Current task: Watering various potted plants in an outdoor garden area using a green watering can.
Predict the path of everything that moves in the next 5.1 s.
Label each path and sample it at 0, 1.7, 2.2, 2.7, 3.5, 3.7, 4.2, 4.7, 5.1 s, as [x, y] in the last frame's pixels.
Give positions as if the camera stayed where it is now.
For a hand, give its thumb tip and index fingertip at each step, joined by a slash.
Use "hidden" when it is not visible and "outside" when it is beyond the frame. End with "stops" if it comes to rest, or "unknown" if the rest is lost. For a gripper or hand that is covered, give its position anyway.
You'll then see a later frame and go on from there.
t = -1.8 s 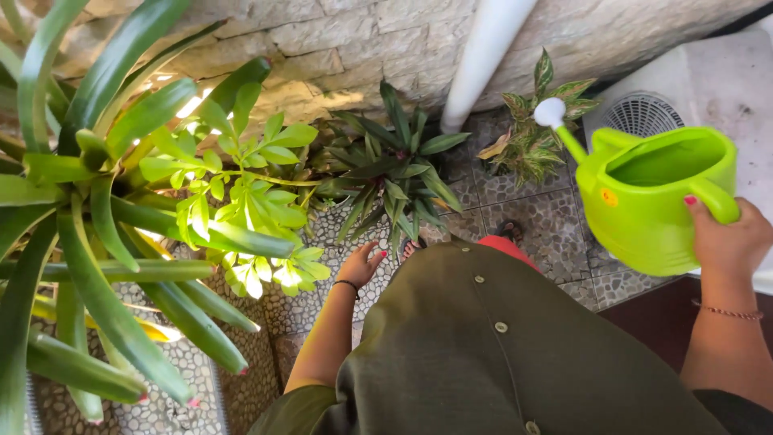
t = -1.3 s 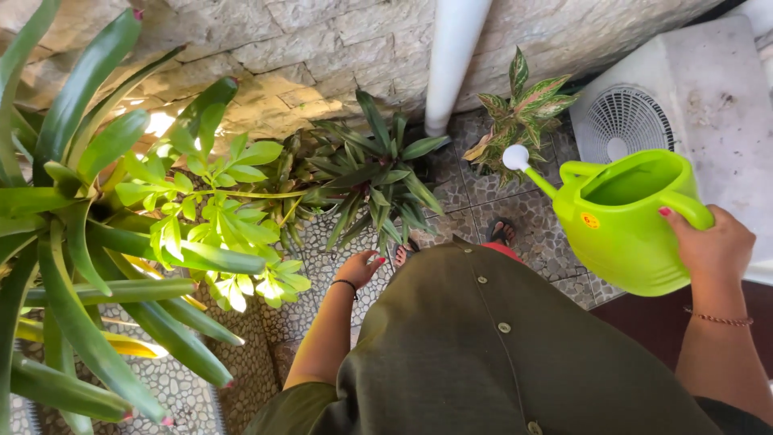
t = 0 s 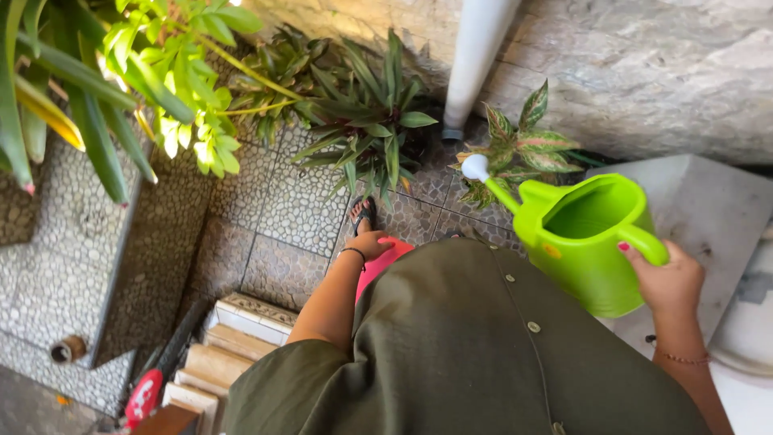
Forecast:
green watering can: [588, 242] [286, 12] outside [425, 48] [459, 133] [471, 162] [467, 175] [492, 186] [478, 177]
left hand: [393, 242]/[387, 239] [214, 18]/[207, 8] outside outside [399, 107]/[409, 88] [419, 141]/[426, 128] [417, 166]/[423, 154] [448, 164]/[456, 150] [437, 162]/[444, 150]

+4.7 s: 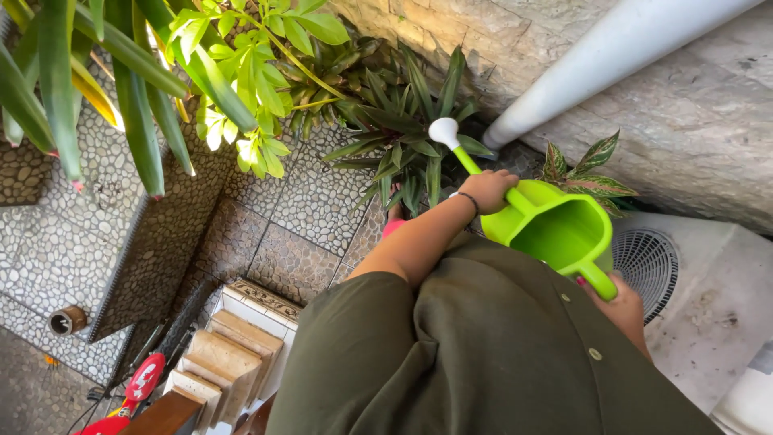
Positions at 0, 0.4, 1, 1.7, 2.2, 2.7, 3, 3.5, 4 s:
green watering can: [551, 232] [538, 221] [499, 205] [537, 215] [463, 193] [539, 208] [541, 217] [488, 211] [533, 214]
left hand: [506, 201]/[516, 187] [495, 197]/[503, 184] [445, 194]/[447, 181] [492, 192]/[497, 176] [409, 199]/[406, 187] [493, 186]/[498, 171] [496, 196]/[500, 181] [436, 213]/[433, 201] [483, 198]/[486, 184]
right hand: [580, 284]/[593, 293] [572, 271]/[588, 283] [528, 242]/[548, 238] [560, 268]/[576, 257] [493, 223]/[509, 215] [559, 266]/[576, 254] [566, 271]/[580, 261] [523, 245]/[540, 235] [559, 266]/[575, 253]

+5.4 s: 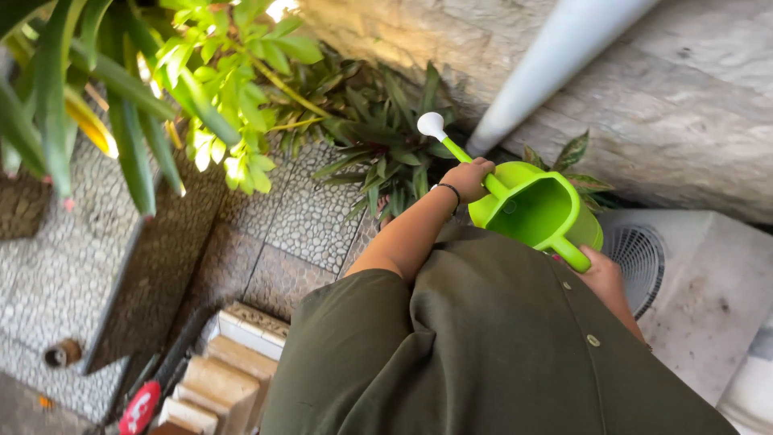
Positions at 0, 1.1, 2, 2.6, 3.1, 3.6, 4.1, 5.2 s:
green watering can: [534, 210] [477, 192] [473, 195] [443, 207] [501, 307] [562, 325] [636, 311] [495, 227]
left hand: [488, 191]/[490, 176] [426, 192]/[425, 179] [418, 195]/[416, 180] [397, 183]/[403, 171] [455, 202]/[474, 196] [291, 410]/[373, 393] outside [402, 281]/[405, 278]
right hand: [556, 265]/[572, 257] [510, 232]/[527, 224] [495, 233]/[512, 227] [457, 266]/[468, 249] [502, 350]/[512, 357] [584, 346]/[594, 363] [657, 352]/[662, 362] [528, 246]/[545, 236]

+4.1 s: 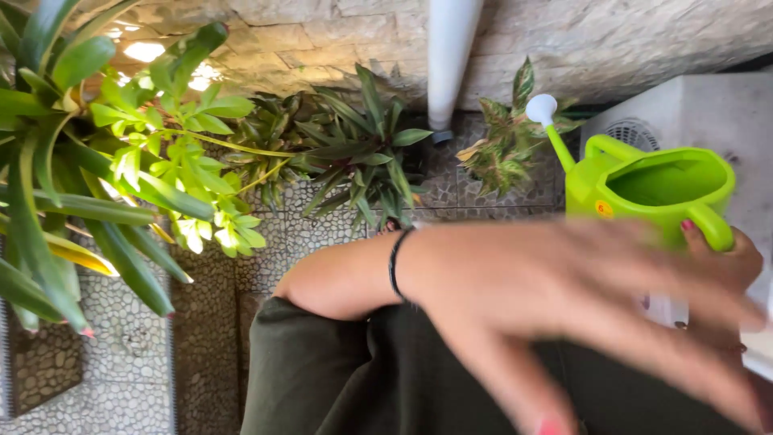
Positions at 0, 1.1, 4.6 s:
green watering can: [646, 197] [478, 180] outside
left hand: [576, 411]/[697, 343] [417, 269]/[419, 266] outside
right hand: [683, 225]/[694, 232] [515, 183]/[527, 167] unknown

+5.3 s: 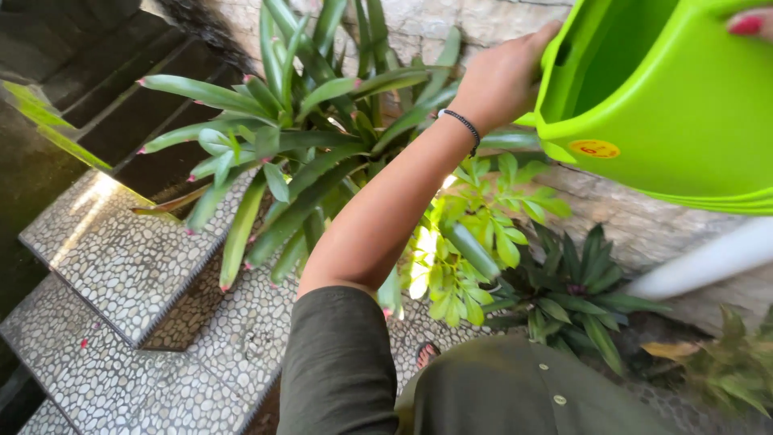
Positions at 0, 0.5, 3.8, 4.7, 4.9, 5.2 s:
green watering can: [658, 103] [763, 377] [721, 324] [705, 368] [685, 369] [730, 378]
left hand: [549, 75]/[564, 26] [700, 308]/[731, 303] [659, 304]/[677, 296] [629, 352]/[643, 349] [610, 358]/[622, 354] [656, 351]/[670, 350]

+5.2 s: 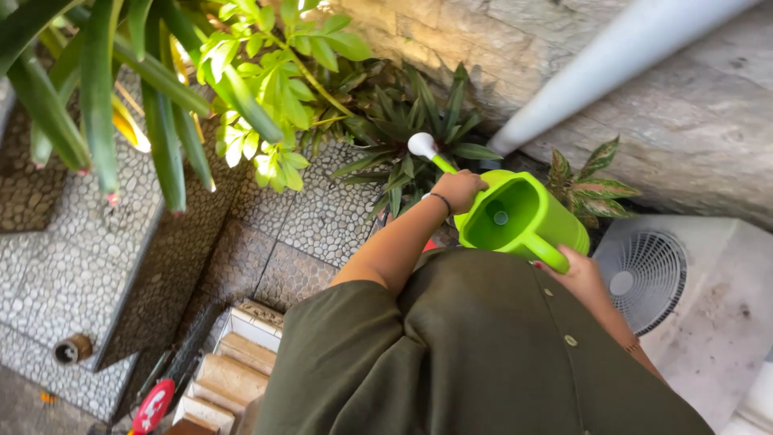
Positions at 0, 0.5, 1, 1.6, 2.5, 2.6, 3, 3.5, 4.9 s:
green watering can: [519, 217] [568, 242] [456, 188] [531, 207] [458, 197] [446, 192] [491, 193] [576, 244] [592, 224]
left hand: [470, 196]/[485, 194] [531, 207]/[539, 206] [395, 197]/[409, 191] [478, 186]/[493, 183] [399, 205]/[414, 197] [387, 207]/[402, 199] [432, 185]/[447, 180] [535, 211]/[549, 206] [526, 181]/[546, 175]
right hand: [535, 265]/[552, 256] [570, 290]/[592, 287] [473, 225]/[487, 210] [544, 258]/[555, 234] [480, 231]/[487, 218] [467, 226]/[473, 212] [517, 237]/[521, 220] [584, 297]/[601, 278] [616, 254]/[638, 248]

